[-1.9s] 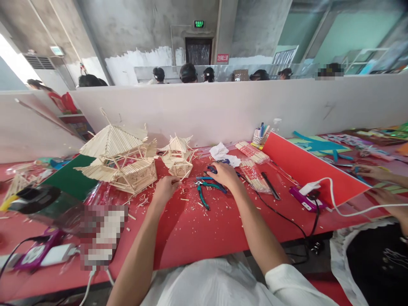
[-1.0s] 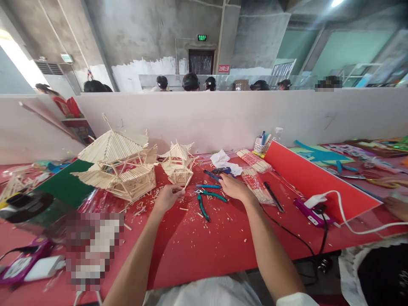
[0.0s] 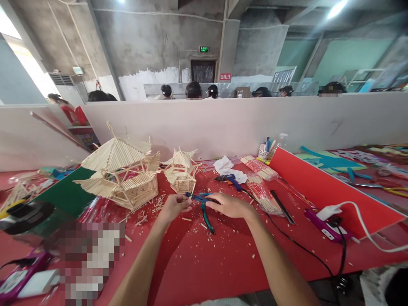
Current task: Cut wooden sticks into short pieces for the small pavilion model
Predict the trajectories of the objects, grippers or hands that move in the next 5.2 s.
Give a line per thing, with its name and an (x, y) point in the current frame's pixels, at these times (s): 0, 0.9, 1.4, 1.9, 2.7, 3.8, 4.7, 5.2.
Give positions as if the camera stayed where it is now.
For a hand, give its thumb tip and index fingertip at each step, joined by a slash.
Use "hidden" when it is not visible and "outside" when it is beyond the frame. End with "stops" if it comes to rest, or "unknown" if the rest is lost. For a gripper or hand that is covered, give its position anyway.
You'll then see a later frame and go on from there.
dark blue cutting pliers: (201, 199) (201, 199) (199, 199) (199, 201) (199, 203) (197, 207) (206, 204) (206, 200)
left hand: (195, 201)/(191, 204) (195, 200)/(189, 203) (194, 200)/(188, 203) (193, 201)/(186, 205) (195, 203)/(188, 206) (193, 209)/(197, 197) (184, 209)/(191, 209) (186, 214)/(189, 211)
right hand: (206, 203)/(204, 204) (205, 204)/(201, 201) (204, 203)/(201, 202) (203, 204)/(205, 208) (204, 204)/(209, 212) (203, 208)/(211, 212) (213, 203)/(220, 211) (212, 200)/(218, 211)

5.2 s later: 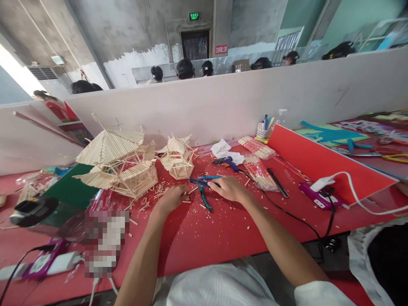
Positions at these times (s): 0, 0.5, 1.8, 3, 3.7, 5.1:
dark blue cutting pliers: (203, 184) (208, 177) (202, 180) (206, 173) stops
thin wooden stick: hidden hidden (186, 194) (186, 195) (197, 186) (198, 188)
left hand: (186, 197)/(189, 195) (185, 194)/(188, 192) (187, 196)/(186, 193) (180, 200)/(184, 200) (202, 189)/(198, 191) (201, 194)/(199, 186)
right hand: (208, 183)/(215, 192) (206, 185)/(211, 187) (203, 187)/(203, 187) (204, 183)/(206, 182) (199, 186)/(200, 183) (197, 190)/(199, 183)

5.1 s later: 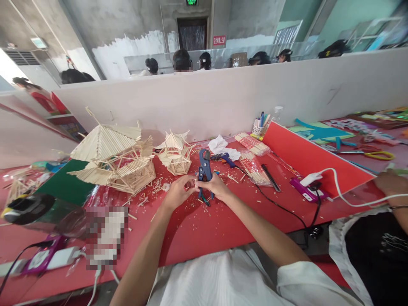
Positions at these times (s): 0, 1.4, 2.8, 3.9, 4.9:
thin wooden stick: (196, 184) (199, 177) (195, 177) (187, 177) (199, 177)
left hand: (199, 189)/(197, 181) (189, 187)/(191, 186) (198, 185)/(196, 182) (191, 184)/(186, 180) (198, 186)/(199, 179)
right hand: (195, 185)/(197, 179) (199, 176)/(202, 173) (195, 182)/(196, 177) (195, 182)/(197, 179) (199, 176)/(201, 172)

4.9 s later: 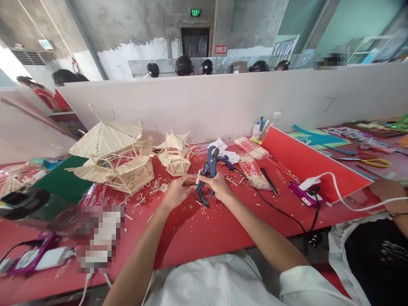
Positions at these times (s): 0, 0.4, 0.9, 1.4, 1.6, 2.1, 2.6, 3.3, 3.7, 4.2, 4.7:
dark blue cutting pliers: (210, 166) (211, 165) (206, 168) (204, 170) (204, 170) (204, 176) (203, 177) (199, 177) stops
thin wooden stick: (198, 178) (197, 176) (195, 177) (195, 179) (194, 179) (188, 177) stops
left hand: (197, 186)/(198, 180) (195, 184)/(197, 183) (198, 183)/(195, 177) (196, 184)/(194, 180) (197, 185)/(194, 182) (194, 184)/(188, 181) (193, 185)/(185, 180) stops
right hand: (198, 177)/(200, 173) (198, 176)/(201, 173) (196, 179)/(197, 178) (195, 180)/(196, 178) (195, 180)/(197, 179) (206, 181)/(206, 181) (202, 183)/(209, 183) (199, 183)/(205, 184) (199, 184)/(206, 185) (199, 185)/(207, 186) (196, 185)/(203, 185)

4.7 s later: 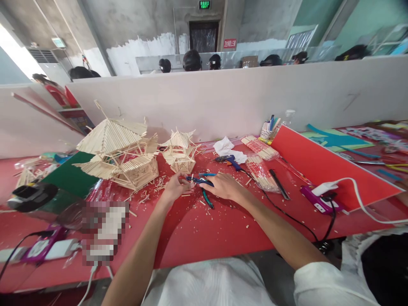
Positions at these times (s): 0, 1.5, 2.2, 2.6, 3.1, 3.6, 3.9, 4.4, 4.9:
dark blue cutting pliers: (201, 180) (225, 170) (228, 177) stops
left hand: (197, 187)/(187, 178) (193, 183)/(193, 184) (196, 179)/(194, 181) (195, 177)/(190, 176) (197, 182)/(197, 176) (197, 186)/(199, 177) stops
right hand: (201, 185)/(208, 185) (221, 173)/(226, 167) (210, 173)/(207, 170) (193, 175)/(192, 174) (194, 179)/(197, 174) (196, 180)/(200, 174) stops

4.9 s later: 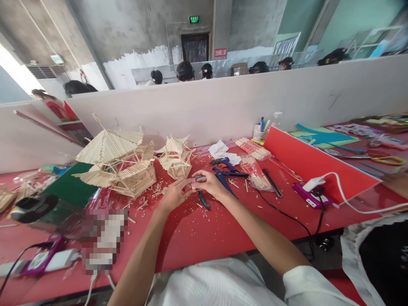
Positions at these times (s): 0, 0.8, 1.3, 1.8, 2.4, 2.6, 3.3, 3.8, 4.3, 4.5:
thin wooden stick: (193, 184) (194, 181) (193, 181) (192, 183) (192, 183) (192, 183) (191, 182) (185, 179) (189, 183) (189, 183)
left hand: (194, 191)/(195, 180) (182, 192)/(184, 194) (191, 183)/(188, 182) (192, 185)/(190, 182) (189, 190)/(193, 180) (191, 189)/(193, 180) (194, 186)/(188, 180) (187, 183)/(184, 181) (194, 190)/(188, 186) (195, 189)/(190, 185)
right hand: (191, 185)/(193, 178) (192, 181)/(193, 177) (190, 183)/(192, 178) (191, 182)/(193, 177) (191, 183)/(193, 178) (191, 183)/(193, 177) (190, 183)/(193, 178) (186, 197)/(185, 195) (189, 184)/(189, 184) (189, 184)/(190, 182)

